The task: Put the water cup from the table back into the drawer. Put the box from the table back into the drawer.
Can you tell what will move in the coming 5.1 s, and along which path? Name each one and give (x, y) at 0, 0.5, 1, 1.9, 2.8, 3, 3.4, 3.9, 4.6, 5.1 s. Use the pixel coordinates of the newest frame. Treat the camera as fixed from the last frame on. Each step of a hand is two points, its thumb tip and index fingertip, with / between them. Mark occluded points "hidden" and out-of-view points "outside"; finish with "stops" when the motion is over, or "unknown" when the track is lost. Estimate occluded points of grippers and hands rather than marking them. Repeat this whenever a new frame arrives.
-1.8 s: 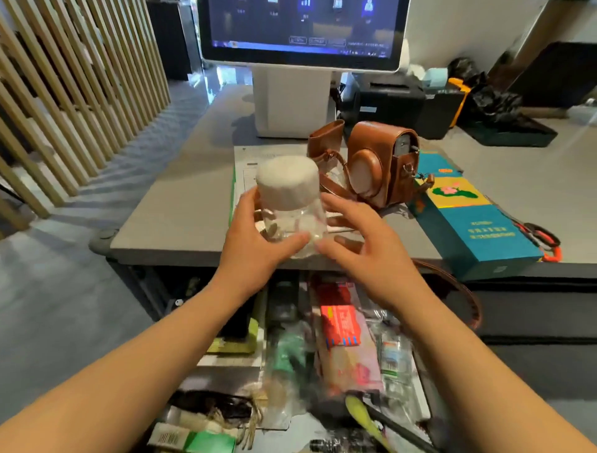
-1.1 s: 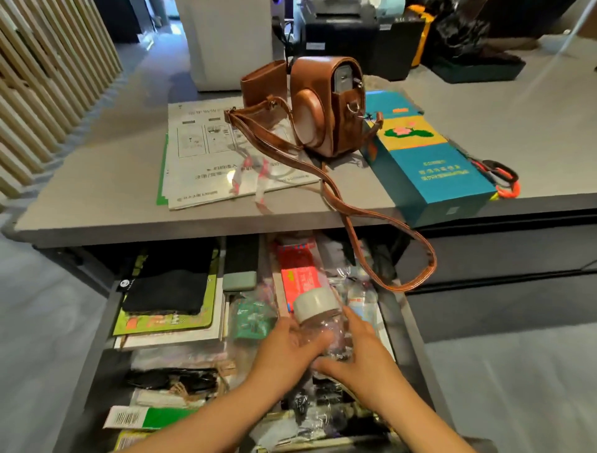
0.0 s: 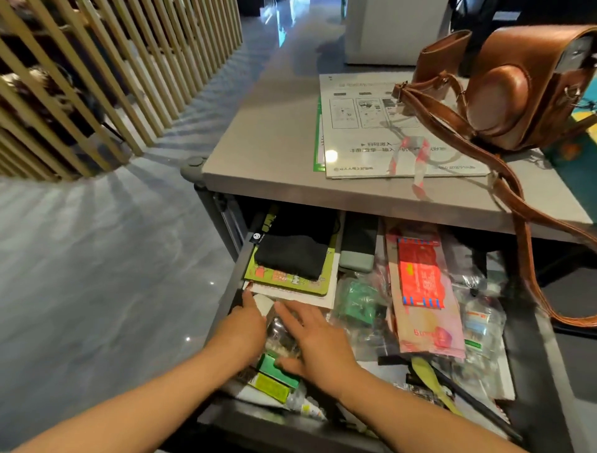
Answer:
clear cup with white lid: (277, 332) (272, 326) (281, 333) hidden hidden hidden (307, 350) stops
teal and yellow box: (578, 159) (578, 159) (578, 159) outside outside outside outside (440, 353) (413, 405) (399, 425)
left hand: (258, 317)/(245, 288) (271, 334)/(277, 294) (287, 332)/(293, 280) outside outside outside outside (372, 298)/(360, 261) (339, 392)/(348, 348) (366, 425)/(363, 387)
right hand: (278, 353)/(272, 295) (285, 347)/(297, 299) (302, 336)/(308, 299) outside outside outside outside outside/(510, 348) (471, 445)/(442, 350) (461, 449)/(434, 408)

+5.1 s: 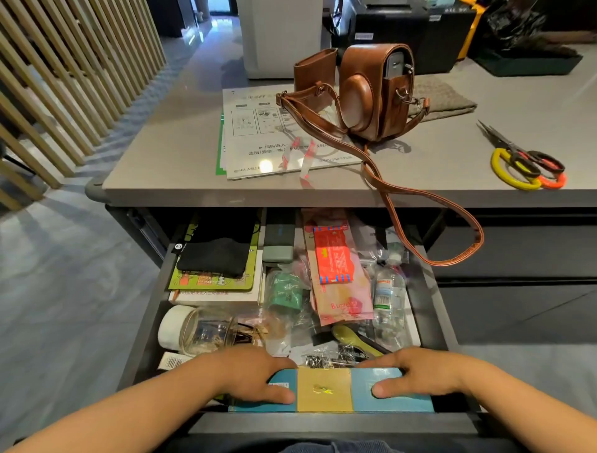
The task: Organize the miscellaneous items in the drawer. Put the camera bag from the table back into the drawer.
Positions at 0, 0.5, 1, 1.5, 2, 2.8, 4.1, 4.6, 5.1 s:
brown leather camera bag: (369, 92) (369, 92) (369, 92) (369, 92) (369, 92) (369, 92) (364, 90) (384, 85) (381, 189)
left hand: (294, 396)/(295, 366) (333, 406)/(331, 364) (332, 405)/(337, 367) (322, 369)/(315, 368) (324, 377)/(315, 370) (332, 337)/(324, 315) (327, 89)/(310, 56) (319, 55)/(308, 57) (305, 173)/(295, 162)
right hand: (369, 391)/(352, 366) (366, 335)/(370, 360) (366, 352)/(361, 361) (353, 366)/(345, 353) (346, 316)/(321, 277) (332, 317)/(321, 250) (360, 83)/(411, 38) (396, 60)/(422, 50) (402, 185)/(431, 161)

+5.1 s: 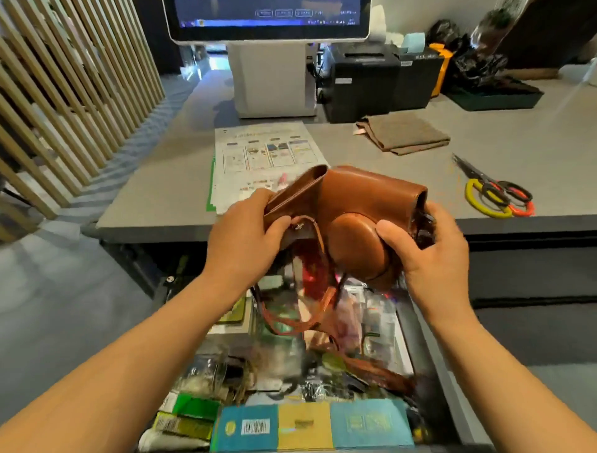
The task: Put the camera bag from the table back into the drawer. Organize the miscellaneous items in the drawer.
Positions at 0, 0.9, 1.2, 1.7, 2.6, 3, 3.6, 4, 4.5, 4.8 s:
brown leather camera bag: (359, 224) (339, 362) (331, 361) (340, 364) (324, 375) (336, 373) (317, 378) stops
pink and red packet: (326, 304) (326, 304) (326, 304) (326, 304) (326, 304) (326, 304) (310, 289) (323, 289) (326, 289) (326, 284)
left hand: (288, 211)/(279, 200) (263, 349)/(272, 342) (255, 351)/(265, 338) (258, 354)/(264, 336) (251, 373)/(260, 359) (312, 393)/(328, 334) (282, 314)/(279, 300) (302, 317)/(305, 302) (305, 308)/(305, 305) (349, 315)/(333, 283)
right hand: (376, 222)/(399, 200) (365, 373)/(350, 329) (354, 371)/(343, 330) (354, 388)/(335, 336) (323, 393)/(305, 339) (347, 392)/(342, 339) (326, 305)/(337, 323) (346, 305)/(351, 294) (352, 312)/(342, 298) (347, 310)/(347, 279)

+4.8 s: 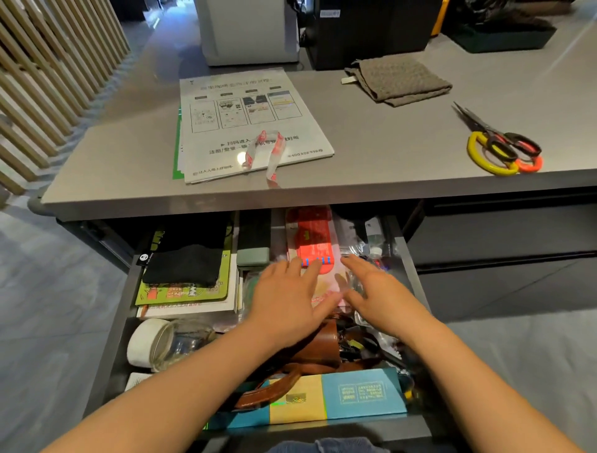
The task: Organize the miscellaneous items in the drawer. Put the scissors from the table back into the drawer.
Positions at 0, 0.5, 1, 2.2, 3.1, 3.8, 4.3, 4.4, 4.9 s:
yellow and orange handled scissors: (498, 144) (498, 144) (498, 142) (418, 201) (325, 297) (305, 285) (357, 293) (368, 301) (391, 298)
left hand: (340, 288)/(322, 254) (468, 212)/(451, 177) (500, 177)/(489, 140) (398, 247)/(400, 226) (294, 273)/(323, 287) (304, 277)/(308, 271) (349, 299)/(363, 286) (363, 306)/(376, 295) (391, 310)/(396, 289)
right hand: (338, 282)/(337, 248) (475, 202)/(462, 184) (511, 164)/(514, 139) (444, 187)/(422, 201) (347, 286)/(331, 295) (311, 298)/(331, 290) (369, 292)/(377, 308) (372, 307)/(379, 312) (407, 311)/(406, 312)

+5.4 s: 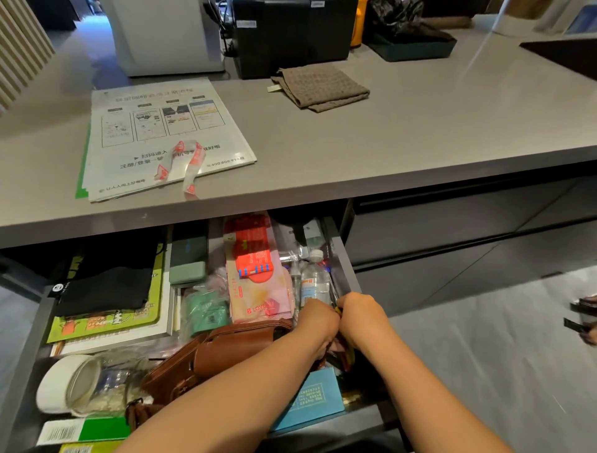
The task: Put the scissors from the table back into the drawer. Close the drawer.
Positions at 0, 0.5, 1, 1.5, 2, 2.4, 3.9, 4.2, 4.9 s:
dark gray drawer: (198, 336) (198, 336) (198, 336) (198, 336) (198, 336) (170, 374) (172, 291) (177, 273) (187, 262)
left hand: (335, 321)/(337, 319) (332, 324)/(332, 321) (332, 325)/(345, 328) (228, 336)/(217, 294) (211, 362)/(207, 313) outside/(192, 369) (197, 302)/(141, 223) (199, 269)/(136, 187) (192, 247)/(160, 181)
right hand: (346, 314)/(341, 319) (347, 322)/(343, 315) (355, 317)/(350, 313) (220, 330)/(228, 290) (220, 355)/(222, 307) outside/(179, 382) (205, 307)/(203, 208) (204, 276)/(208, 178) (219, 253)/(213, 183)

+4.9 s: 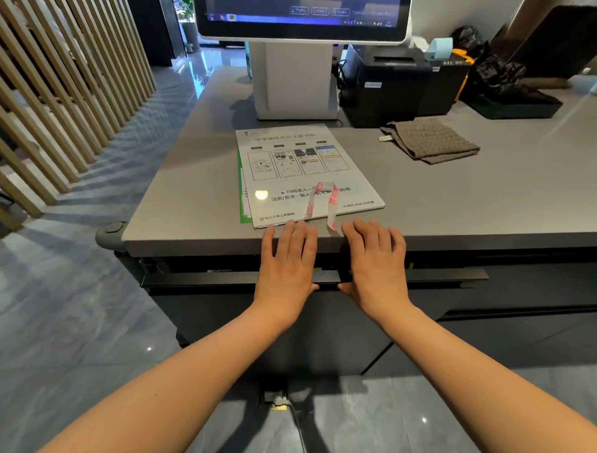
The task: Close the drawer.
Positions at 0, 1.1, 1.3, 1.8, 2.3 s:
dark gray drawer: (315, 290) (310, 297) (309, 302) (306, 291) (301, 289)
left hand: (318, 276)/(309, 217) (326, 288)/(304, 234) (325, 323)/(267, 278) (297, 295)/(238, 295) (293, 274)/(240, 287)
right hand: (340, 285)/(347, 222) (327, 284)/(353, 224) (330, 311)/(374, 270) (344, 286)/(392, 287) (344, 272)/(389, 281)

